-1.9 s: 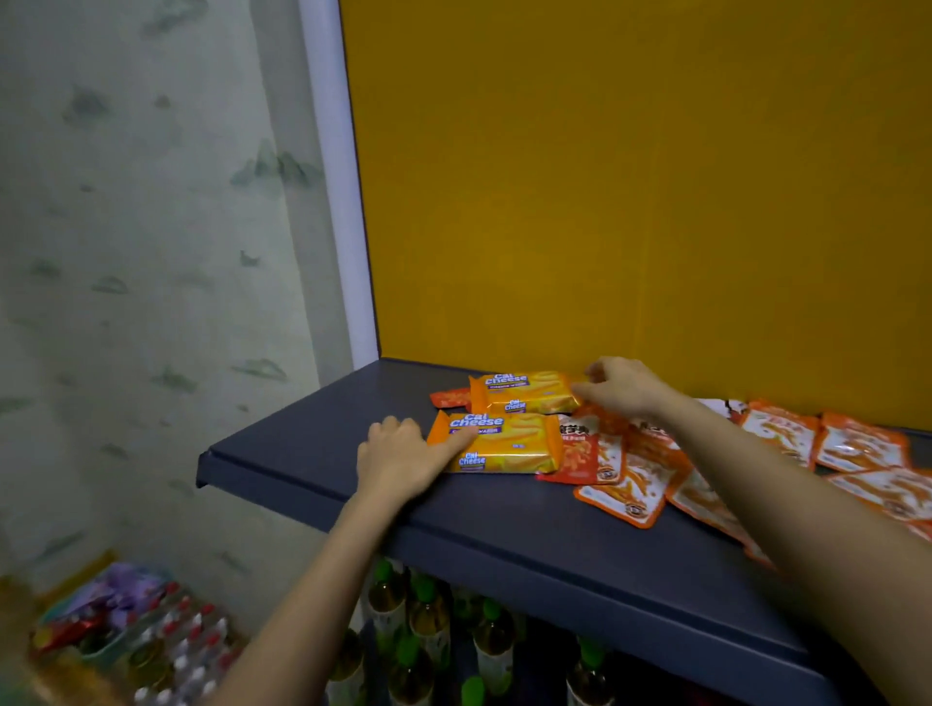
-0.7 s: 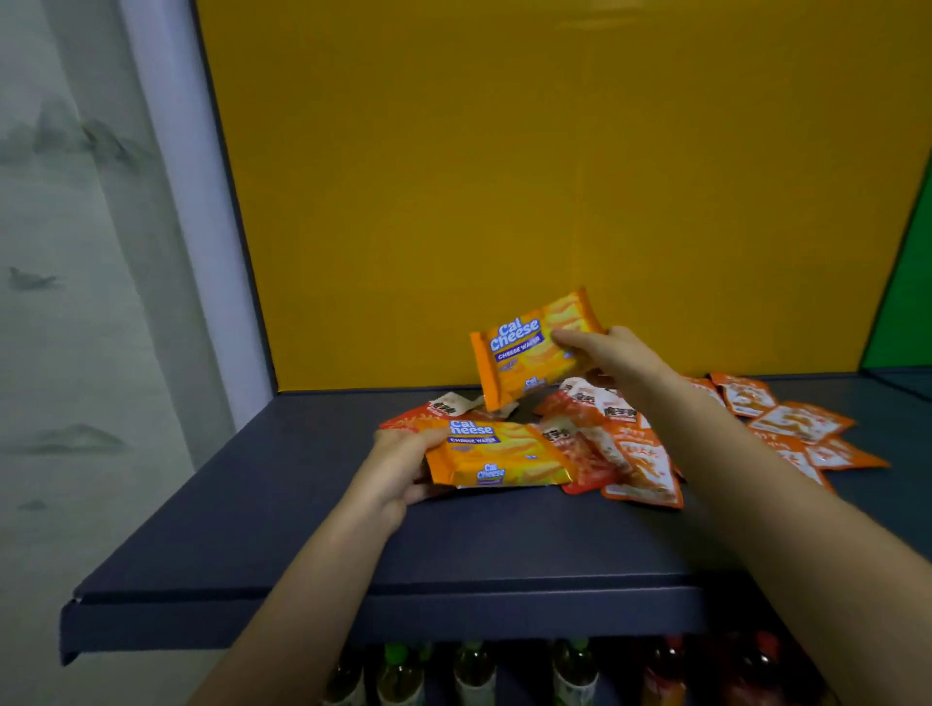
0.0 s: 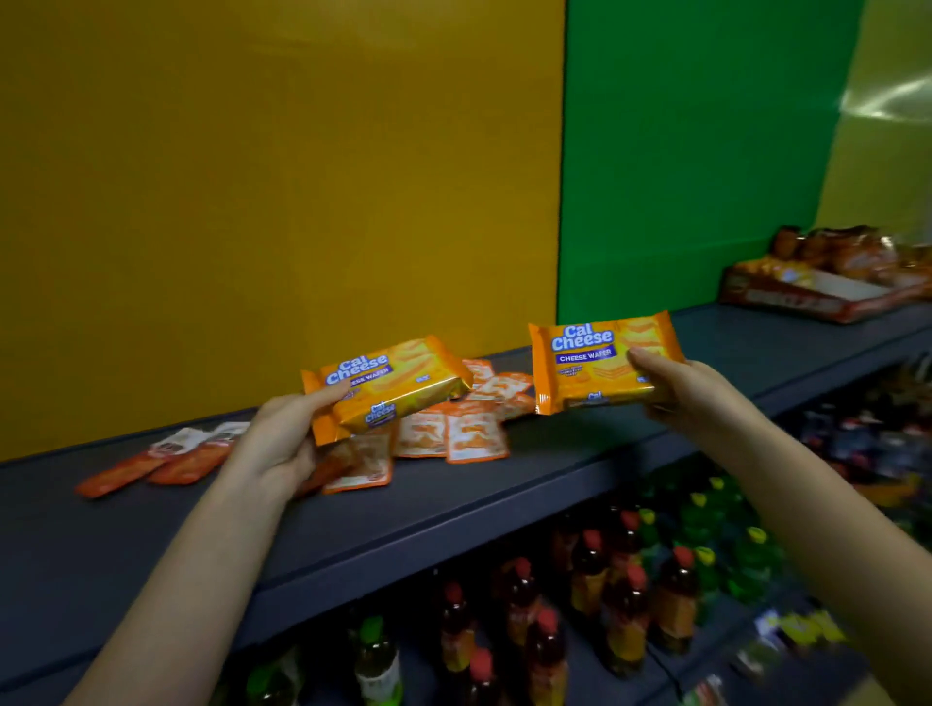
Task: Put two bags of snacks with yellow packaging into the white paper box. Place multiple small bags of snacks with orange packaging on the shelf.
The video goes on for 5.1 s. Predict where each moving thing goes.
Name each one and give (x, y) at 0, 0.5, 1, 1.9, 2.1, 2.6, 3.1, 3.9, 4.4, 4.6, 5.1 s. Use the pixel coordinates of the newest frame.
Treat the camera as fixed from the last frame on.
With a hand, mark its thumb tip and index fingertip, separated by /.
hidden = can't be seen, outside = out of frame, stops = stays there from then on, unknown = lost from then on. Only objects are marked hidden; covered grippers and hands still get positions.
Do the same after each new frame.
yellow Cal Cheese wafer pack: (387, 384) (740, 398) (866, 345) (869, 267) (850, 267) (823, 271) (799, 275) (825, 266) hidden hidden hidden
yellow Cal Cheese wafer pack: (606, 361) outside outside outside outside (882, 260) (847, 272) (816, 287) (816, 287) (816, 287) hidden
left hand: (358, 387)/(359, 386) (719, 397)/(715, 395) (857, 341)/(841, 336) (853, 269)/(842, 262) (840, 269)/(812, 265) (816, 273)/(793, 262) (792, 278)/(776, 270) (804, 262)/(794, 260) (833, 313)/(815, 313) (848, 338)/(826, 338) (863, 438)/(839, 447)
right hand: (626, 351)/(630, 366) outside outside outside outside (888, 257)/(877, 250) (858, 267)/(847, 263) (849, 272)/(838, 256) (842, 306)/(820, 298) (844, 327)/(817, 318) (801, 383)/(766, 374)

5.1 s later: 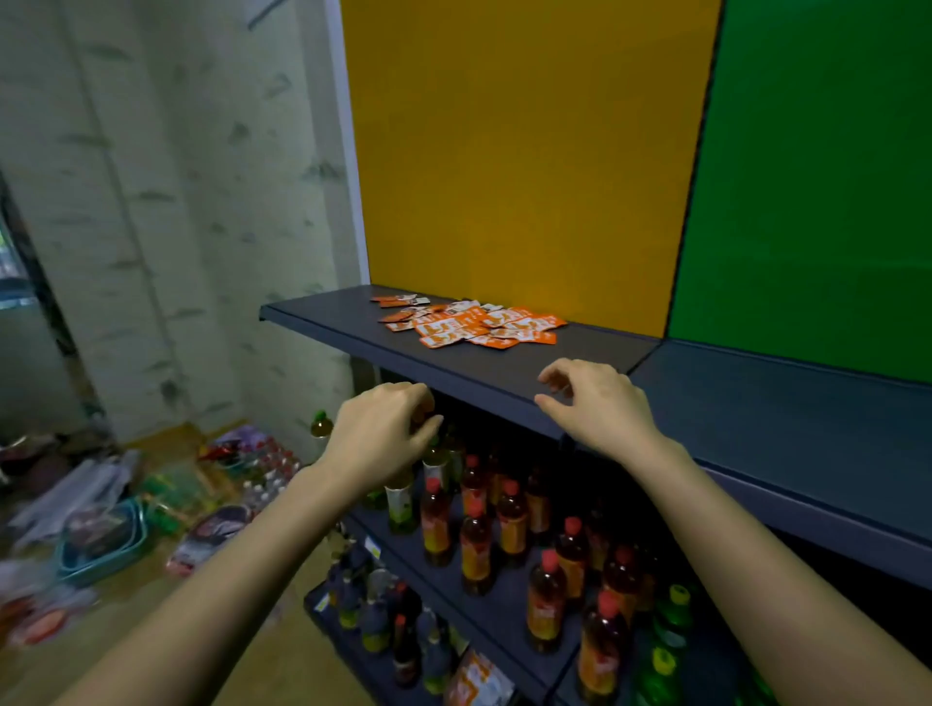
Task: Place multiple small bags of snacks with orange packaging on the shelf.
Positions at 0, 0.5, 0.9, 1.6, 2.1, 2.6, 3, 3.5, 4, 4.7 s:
bunch of small orange snack sachets: (454, 330) (454, 330) (454, 330) (458, 332) (459, 328) (462, 331) (460, 321) (453, 305) stops
small orange snack sachet: hidden hidden hidden (514, 333) (512, 330) (523, 335) (524, 332) (533, 338) (544, 330) (496, 330)
left hand: (445, 405)/(430, 397) (392, 357)/(385, 355) (408, 319)/(404, 320) (460, 339)/(465, 320) (455, 333)/(459, 306) (463, 325)/(462, 306) (460, 320)/(466, 308) (458, 298)/(464, 294) stops
right hand: (533, 387)/(537, 371) (462, 343)/(468, 335) (466, 309)/(475, 306) (518, 316)/(564, 324) (495, 323)/(546, 315) (510, 328)/(554, 320) (505, 328)/(555, 320) (515, 327)/(563, 328) (528, 326)/(569, 328) (487, 322)/(507, 320)

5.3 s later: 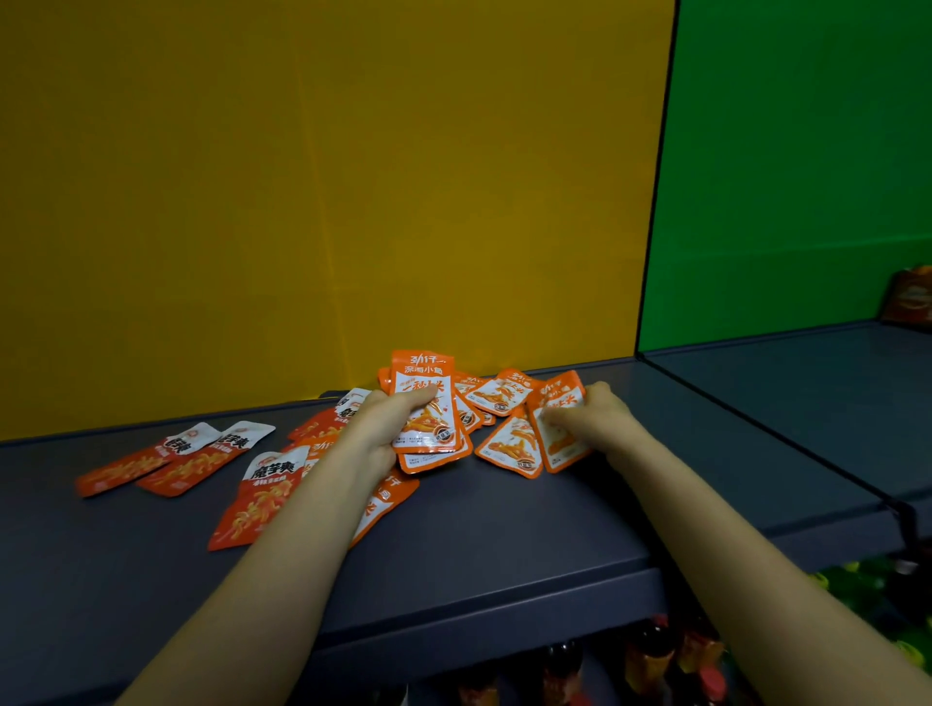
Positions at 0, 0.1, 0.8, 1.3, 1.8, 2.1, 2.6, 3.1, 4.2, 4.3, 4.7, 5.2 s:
bunch of small orange snack sachets: (425, 412) (427, 414) (435, 422) (475, 416) (875, 445) outside outside outside (896, 338) (890, 339) (874, 333) (888, 330)
small orange snack sachet: (559, 421) (550, 423) (522, 432) (620, 406) outside outside outside outside outside outside outside outside
small orange snack sachet: (514, 444) (507, 445) (497, 441) (568, 416) outside outside outside outside outside outside outside outside
left hand: (444, 390)/(434, 394) (447, 392)/(434, 396) (453, 403)/(441, 401) (489, 396)/(488, 393) (873, 422)/(875, 425) outside outside outside (904, 325)/(890, 324) (897, 329)/(883, 324) (885, 328)/(875, 325) (902, 321)/(885, 318)
right hand: (536, 409)/(576, 399) (525, 407)/(572, 397) (494, 441)/(546, 393) (585, 414)/(594, 408) outside outside outside outside outside/(923, 300) (913, 321)/(906, 322) (909, 325)/(903, 323) (896, 315)/(895, 331)

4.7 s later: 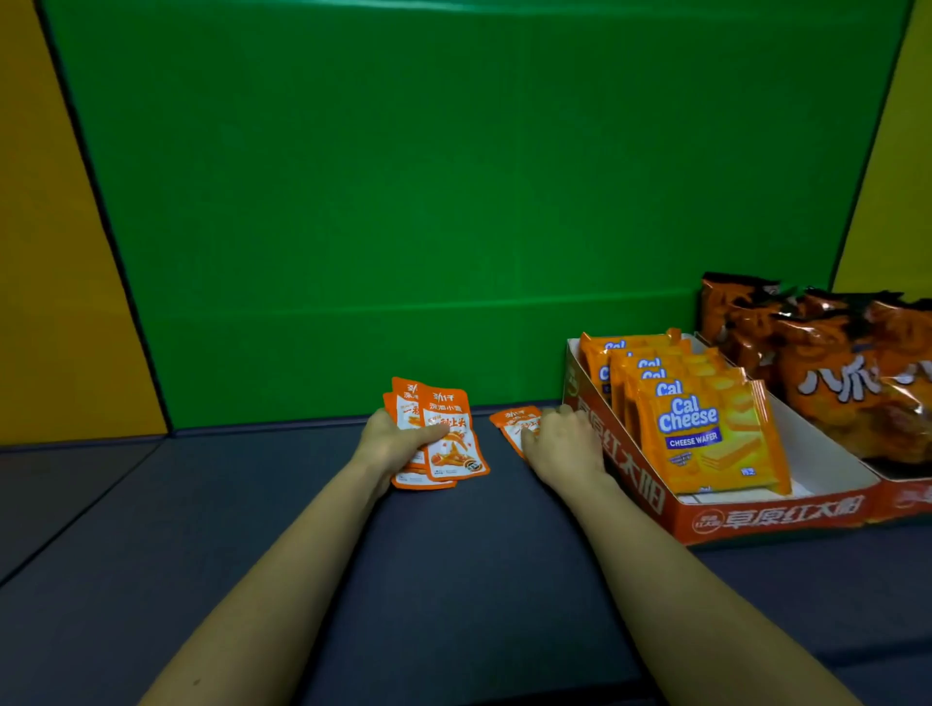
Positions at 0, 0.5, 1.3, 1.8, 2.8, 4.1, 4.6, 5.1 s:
bunch of small orange snack sachets: (414, 437) (413, 437) (413, 438) (399, 443) (432, 459) (447, 513) stops
small orange snack sachet: (520, 428) (551, 442) stops
small orange snack sachet: (453, 434) (458, 429) (491, 440) stops
left hand: (449, 429)/(437, 424) (453, 424)/(440, 417) (414, 428)/(423, 431) (415, 415)/(412, 421) (448, 437)/(446, 442) (443, 471)/(399, 508) (337, 486)/(322, 487) outside
right hand: (529, 422)/(550, 415) (472, 411)/(481, 433) (512, 395)/(524, 407) (465, 422)/(483, 453) (444, 439)/(483, 465) (527, 474)/(550, 480) (429, 492)/(420, 476) outside

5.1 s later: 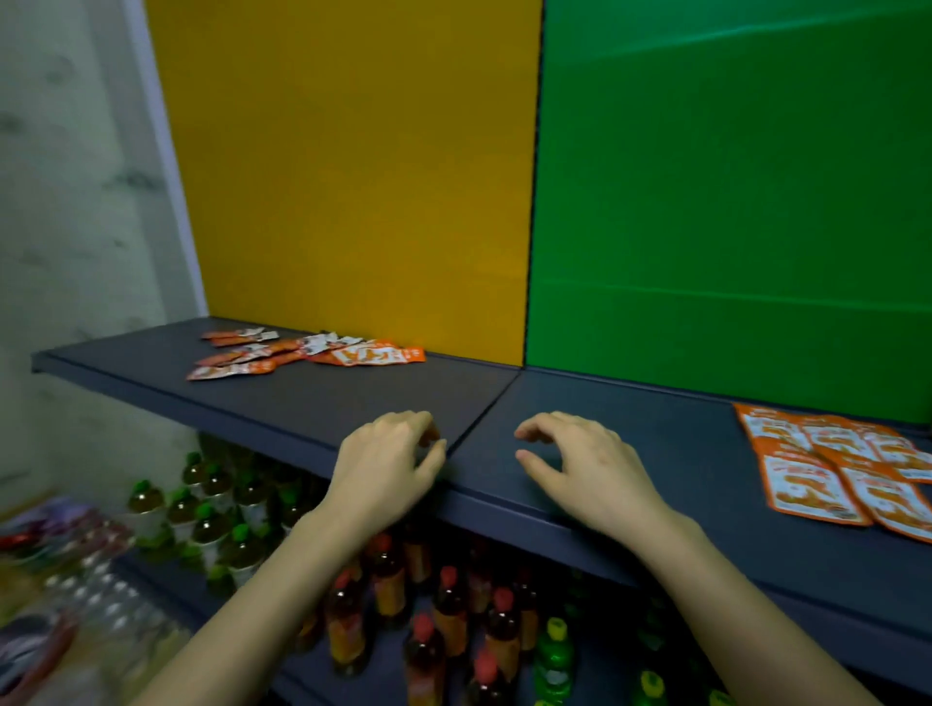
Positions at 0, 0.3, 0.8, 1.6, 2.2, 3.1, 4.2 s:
small orange snack sachet: (384, 354) (384, 354) (384, 354) (384, 354) (400, 361) (289, 323) (251, 359)
small orange snack sachet: (347, 354) (347, 354) (347, 354) (347, 354) (364, 355) (219, 301) (219, 342)
left hand: (450, 426)/(438, 426) (295, 430)/(290, 432) (271, 386)/(269, 386) (352, 336)/(351, 339) (382, 351)/(374, 343) (255, 301)/(251, 296) (243, 339)/(248, 332)
right hand: (514, 441)/(509, 419) (365, 434)/(371, 413) (348, 385)/(364, 381) (373, 340)/(423, 345) (392, 358)/(432, 347) (293, 321)/(296, 319) (253, 360)/(271, 352)

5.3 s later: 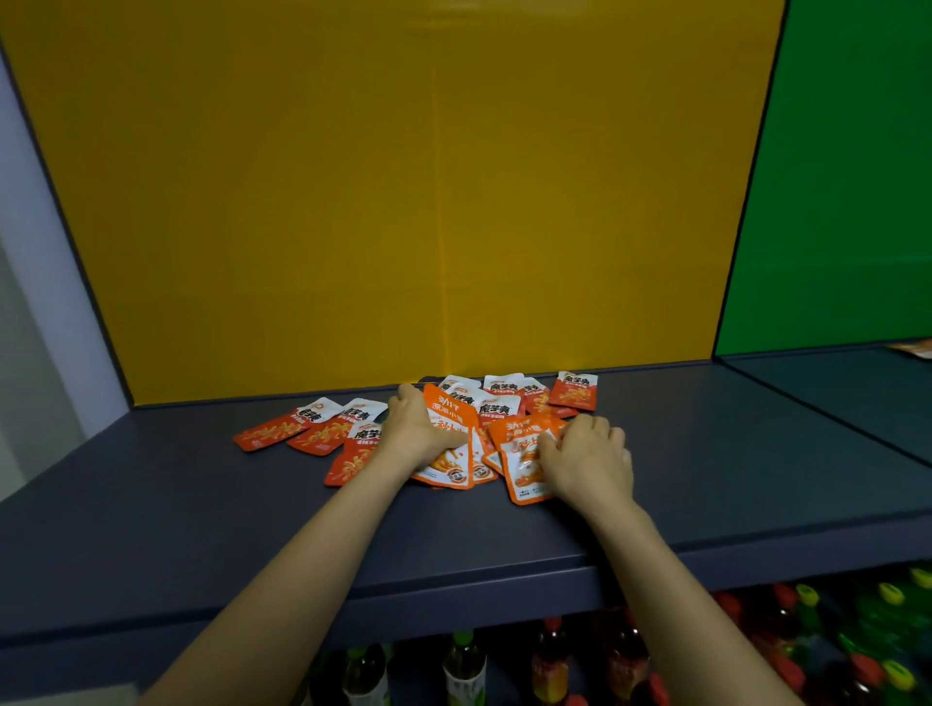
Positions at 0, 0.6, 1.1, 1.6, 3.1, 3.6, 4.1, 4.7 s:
small orange snack sachet: (529, 457) (544, 464) (575, 456) (898, 482) outside outside outside outside
small orange snack sachet: (447, 438) (437, 437) (447, 433) (702, 455) outside outside outside outside
small orange snack sachet: (495, 453) (503, 452) (535, 461) (906, 473) outside outside outside outside
small orange snack sachet: (478, 463) (476, 467) (485, 431) (738, 457) hidden hidden hidden hidden
left hand: (472, 433)/(419, 396) (464, 432)/(435, 400) (473, 428)/(468, 416) (717, 432)/(709, 425) outside outside outside outside
right hand: (548, 425)/(572, 420) (496, 453)/(565, 429) (535, 446)/(574, 435) (840, 453)/(842, 450) outside outside outside outside

